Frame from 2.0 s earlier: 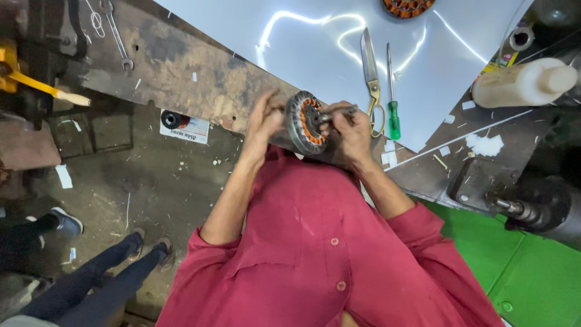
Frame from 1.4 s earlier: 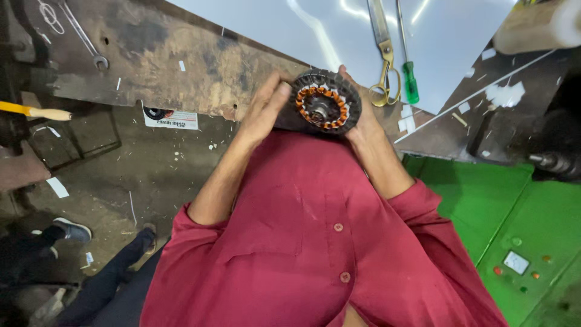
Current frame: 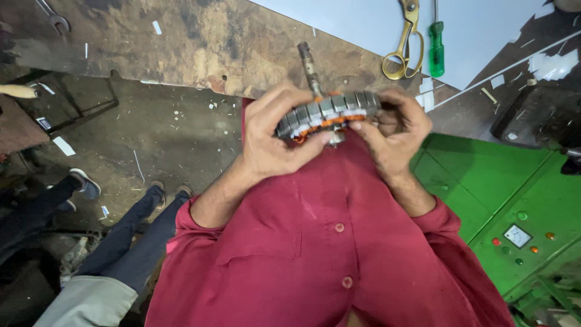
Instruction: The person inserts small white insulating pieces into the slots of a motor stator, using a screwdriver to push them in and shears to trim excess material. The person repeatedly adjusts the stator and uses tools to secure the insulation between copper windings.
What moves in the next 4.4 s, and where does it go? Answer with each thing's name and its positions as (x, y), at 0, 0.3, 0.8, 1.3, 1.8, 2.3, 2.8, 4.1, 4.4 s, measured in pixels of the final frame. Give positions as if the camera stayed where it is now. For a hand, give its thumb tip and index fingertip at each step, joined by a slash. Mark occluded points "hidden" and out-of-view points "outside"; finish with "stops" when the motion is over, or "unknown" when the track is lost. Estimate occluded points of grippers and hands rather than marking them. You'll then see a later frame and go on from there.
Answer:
motor stator with copper windings and shaft: (327, 114) (327, 119) (333, 116) (329, 106) (329, 96) (302, 112) (300, 119) (306, 96) (308, 97)
left hand: (327, 130)/(313, 100) (329, 127)/(315, 104) (332, 121)/(322, 101) (342, 111)/(321, 100) (349, 83)/(318, 89) (347, 145)/(359, 130) (356, 182)/(362, 173) (314, 100)/(304, 81) (318, 103)/(308, 76)
right hand: (357, 124)/(379, 99) (356, 121)/(383, 93) (335, 175)/(352, 168) (332, 150)/(339, 147) (365, 141)/(366, 138) (385, 154)/(392, 155) (342, 147)/(336, 138) (343, 129)/(348, 124) (342, 117)/(350, 112)

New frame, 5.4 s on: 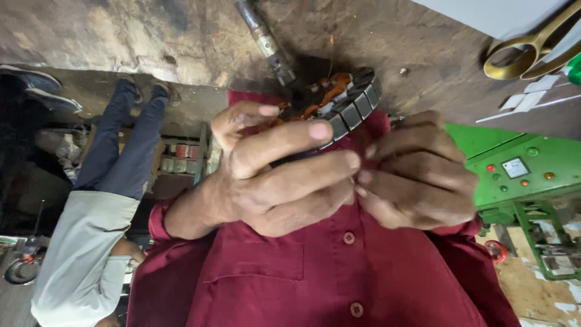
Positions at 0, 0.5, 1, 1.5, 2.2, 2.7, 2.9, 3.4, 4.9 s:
motor stator with copper windings and shaft: (325, 114) (321, 117) (316, 120) (318, 132) (325, 108) (327, 111) (327, 108) (323, 105) (343, 145)
left hand: (339, 191)/(347, 191) (326, 179)/(342, 193) (333, 175)/(345, 196) (347, 206)/(328, 176) (339, 170)/(307, 101) (339, 173)/(306, 104) (340, 177)/(307, 104) (331, 177)/(305, 101) (366, 158)/(348, 125)
right hand: (348, 184)/(363, 182) (335, 165)/(353, 169) (349, 189)/(350, 190) (363, 194)/(387, 188) (345, 168)/(367, 165) (347, 164)/(364, 161) (345, 165)/(366, 161) (329, 161)/(352, 143) outside

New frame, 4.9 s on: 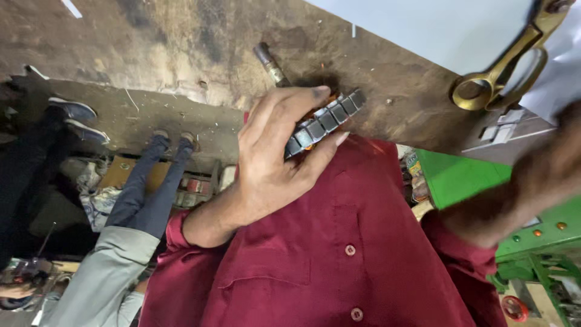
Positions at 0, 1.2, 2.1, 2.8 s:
motor stator with copper windings and shaft: (320, 121) (307, 113) (307, 112) (304, 133)
green-handled screwdriver: hidden (384, 197) (345, 163) (571, 120)
left hand: (338, 134)/(320, 96) (324, 124)/(306, 84) (319, 127)/(298, 80) (315, 137)/(293, 91)
right hand: (564, 116)/(547, 109) (428, 249)/(413, 211) (370, 223)/(354, 161) (539, 133)/(561, 111)

